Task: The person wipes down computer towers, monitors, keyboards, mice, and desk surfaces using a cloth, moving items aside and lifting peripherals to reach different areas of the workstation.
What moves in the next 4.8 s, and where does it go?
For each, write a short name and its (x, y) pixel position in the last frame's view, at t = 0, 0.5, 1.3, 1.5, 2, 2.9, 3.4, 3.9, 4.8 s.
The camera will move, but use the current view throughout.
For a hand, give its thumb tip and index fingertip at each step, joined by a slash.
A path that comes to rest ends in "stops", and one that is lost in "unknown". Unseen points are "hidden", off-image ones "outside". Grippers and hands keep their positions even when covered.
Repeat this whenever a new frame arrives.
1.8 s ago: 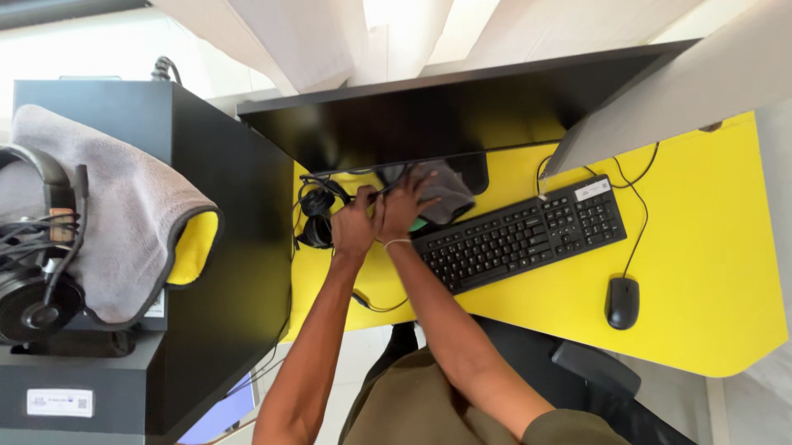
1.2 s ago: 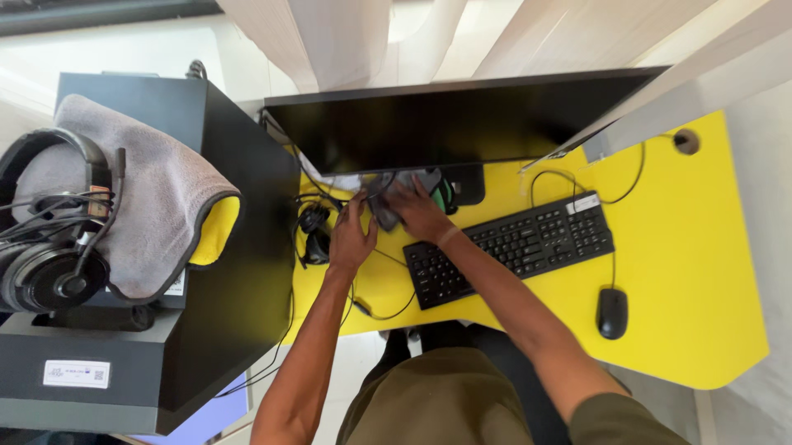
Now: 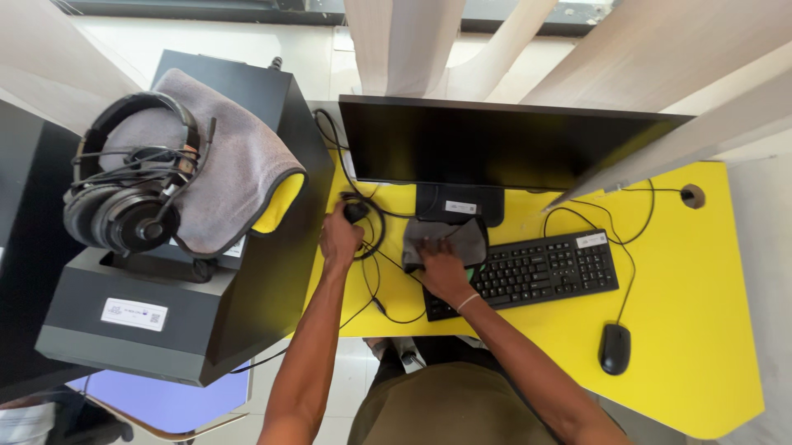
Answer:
gray and green cloth: (445, 245) (433, 248) (439, 240) (447, 254) (472, 280) (526, 248) (408, 210) (455, 278) (369, 279)
small black headset: (359, 222) (374, 237) (409, 299) (416, 291) (449, 270) (344, 149) stops
left hand: (354, 227)/(344, 199) (359, 245)/(351, 213) (384, 298)/(378, 269) (387, 291)/(381, 259) (412, 266)/(406, 235) (410, 292)/(434, 253) (384, 326)/(388, 288) (378, 258)/(373, 256) (378, 184)/(376, 188)
right hand: (422, 271)/(420, 246) (400, 262)/(401, 263) (408, 252)/(412, 222) (405, 279)/(403, 251) (468, 291)/(467, 284) (532, 235)/(537, 233) (420, 229)/(407, 205) (463, 274)/(458, 266) (367, 293)/(343, 282)

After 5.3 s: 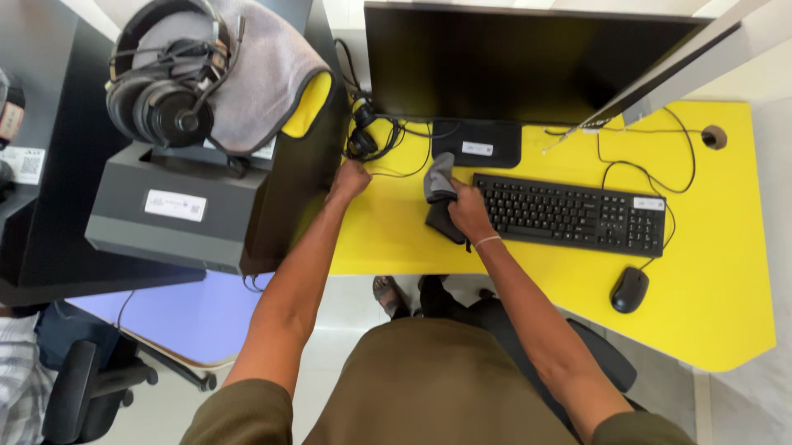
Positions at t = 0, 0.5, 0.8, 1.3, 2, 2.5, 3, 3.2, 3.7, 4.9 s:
gray and green cloth: (441, 195) (444, 255) (616, 201) (417, 234) (492, 275) (414, 241) (546, 236) (556, 232) (534, 260) (514, 140)
black keyboard: (568, 215) (568, 215) (568, 215) (568, 215) (519, 187) (557, 172) (528, 172) (488, 178) (418, 208) (423, 163)
left hand: (370, 175)/(363, 175) (382, 168)/(382, 152) (404, 184)/(407, 172) (401, 180)/(410, 167) (447, 236)/(469, 175) (468, 208)/(474, 137) (443, 206)/(445, 136) (417, 222)/(419, 149) (367, 252)/(376, 189) (470, 185)/(450, 145)
right hand: (453, 208)/(444, 193) (469, 252)/(466, 239) (615, 217)/(617, 209) (426, 247)/(416, 230) (504, 269)/(508, 261) (379, 257)/(377, 231) (523, 212)/(538, 201) (532, 205)/(557, 194) (512, 255)/(519, 228) (485, 145)/(478, 128)

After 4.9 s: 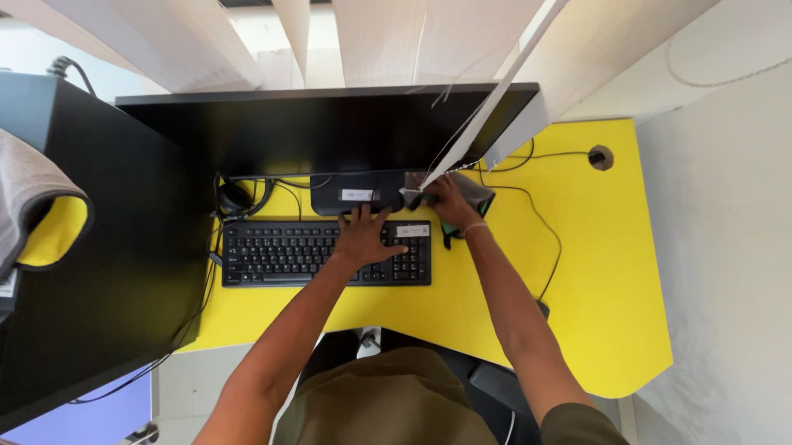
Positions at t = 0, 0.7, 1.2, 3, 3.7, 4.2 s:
gray and green cloth: (455, 198) (471, 284) (450, 295) (515, 349) (628, 360) (529, 354)
black keyboard: (327, 253) outside stops
black wired mouse: (542, 309) (542, 309) (525, 328) (470, 369) (471, 392) (464, 362)
left hand: (403, 252)/(385, 208) (445, 250)/(448, 236) (520, 315)/(534, 317) (428, 332)/(434, 301) (435, 348)/(443, 316) (444, 325)/(436, 292)
right hand: (426, 203)/(419, 186) (450, 280)/(459, 259) (417, 318)/(427, 292) (511, 360)/(509, 342) (603, 355)/(620, 329) (511, 363)/(509, 333)

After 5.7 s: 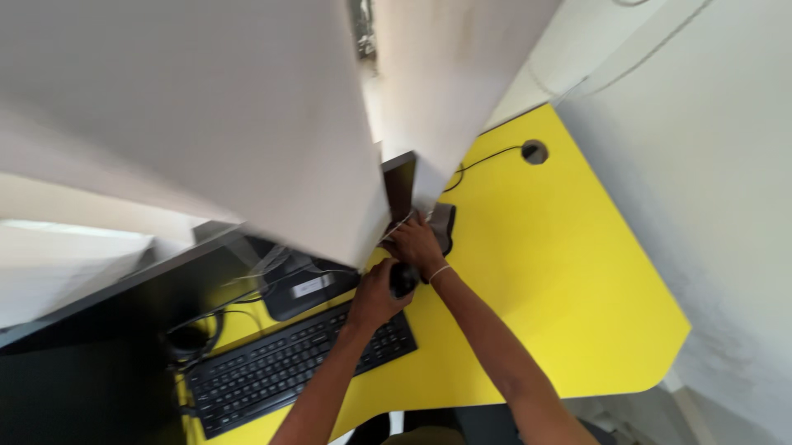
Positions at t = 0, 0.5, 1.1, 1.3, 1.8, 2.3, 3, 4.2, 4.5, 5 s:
gray and green cloth: (433, 229) (498, 199) (582, 248) (529, 252) (501, 214) (464, 207) (436, 232) (571, 335) (518, 339) (359, 365)
black wired mouse: (402, 278) (393, 273) (334, 277) (184, 307) stops
black cable: (462, 176) (462, 176) (462, 176) (462, 176) (393, 192) (438, 295) (449, 370) (417, 289) (286, 222) (286, 222)
left hand: (413, 294)/(398, 265) (394, 294)/(397, 256) (343, 292)/(320, 261) (378, 274)/(373, 259) (382, 224)/(362, 185) (400, 303)/(412, 282) (413, 348)/(414, 338) (396, 290)/(387, 246) (384, 295)/(385, 259) (362, 283)/(374, 264)
right hand: (384, 248)/(385, 235) (470, 212)/(465, 187) (569, 256)/(571, 241) (492, 270)/(494, 246) (488, 232)/(478, 201) (479, 216)/(475, 207) (446, 241)/(427, 228) (548, 344)/(550, 310) (494, 347)/(500, 315) (373, 391)/(365, 370)

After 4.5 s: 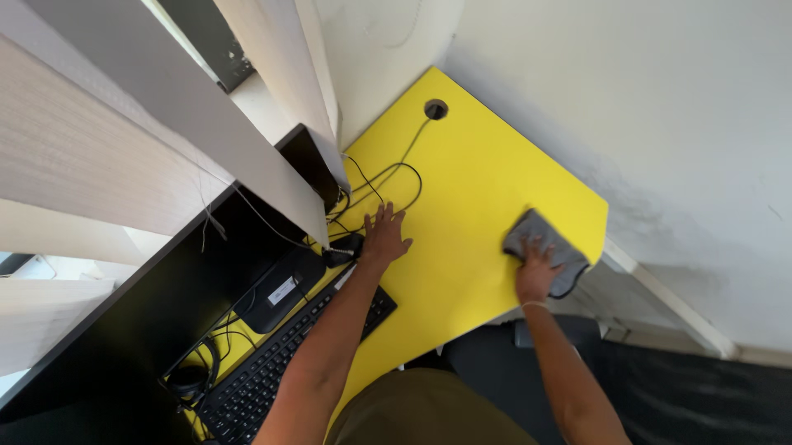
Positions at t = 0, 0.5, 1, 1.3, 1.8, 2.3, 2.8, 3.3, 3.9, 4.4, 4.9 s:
gray and green cloth: (546, 251) (404, 313) (524, 177) (442, 219) (331, 338) (409, 265) (534, 215) (505, 214) (486, 209) (304, 361) (414, 371)
gray and yellow cloth: hidden hidden hidden outside outside outside outside (25, 83) (130, 122) (274, 283) (204, 297)
left hand: (409, 243)/(401, 211) (387, 241)/(393, 223) (325, 237)/(323, 226) (204, 276)/(200, 272) (199, 263)/(192, 261) (196, 365)/(175, 349) (121, 182)/(18, 155) (100, 99)/(102, 113) (86, 118)/(95, 97) (255, 263)/(259, 245) (196, 286)/(203, 275)
right hand: (525, 266)/(522, 233) (423, 332)/(410, 316) (513, 197)/(522, 186) (429, 239)/(420, 217) (334, 363)/(313, 352) (417, 264)/(423, 255) (518, 205)/(521, 191) (491, 220)/(492, 197) (468, 212)/(471, 206) (320, 362)/(308, 353) (408, 367)/(415, 365)

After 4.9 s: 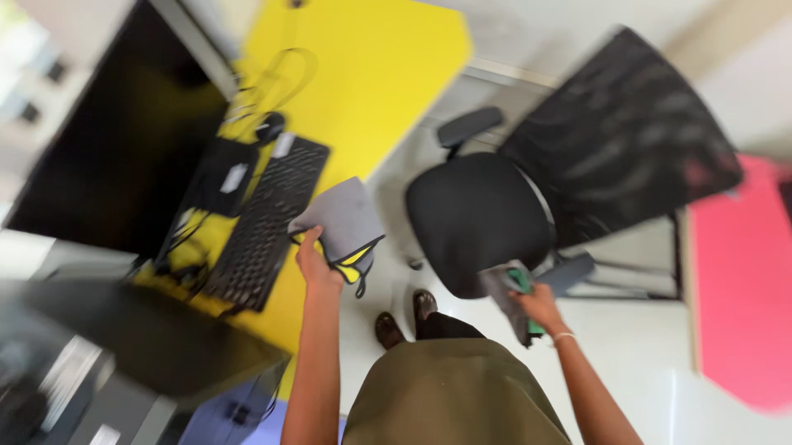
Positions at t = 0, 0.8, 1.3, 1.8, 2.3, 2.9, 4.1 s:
gray and green cloth: (514, 297) (563, 413) (603, 343) (665, 234) (599, 321) (603, 320) (634, 253)
gray and yellow cloth: (340, 226) (530, 226) (588, 227) (620, 204) (604, 210) (652, 245) (628, 217)
left hand: (318, 227)/(318, 220) (526, 203)/(519, 198) (564, 250)/(584, 229) (584, 218)/(568, 219) (582, 201)/(571, 208) (619, 228)/(612, 225) (600, 229)/(593, 237)
right hand: (508, 293)/(513, 292) (544, 401)/(575, 408) (548, 329)/(578, 311) (623, 215)/(661, 207) (556, 319)/(583, 299) (562, 320)/(576, 294) (594, 252)/(616, 222)

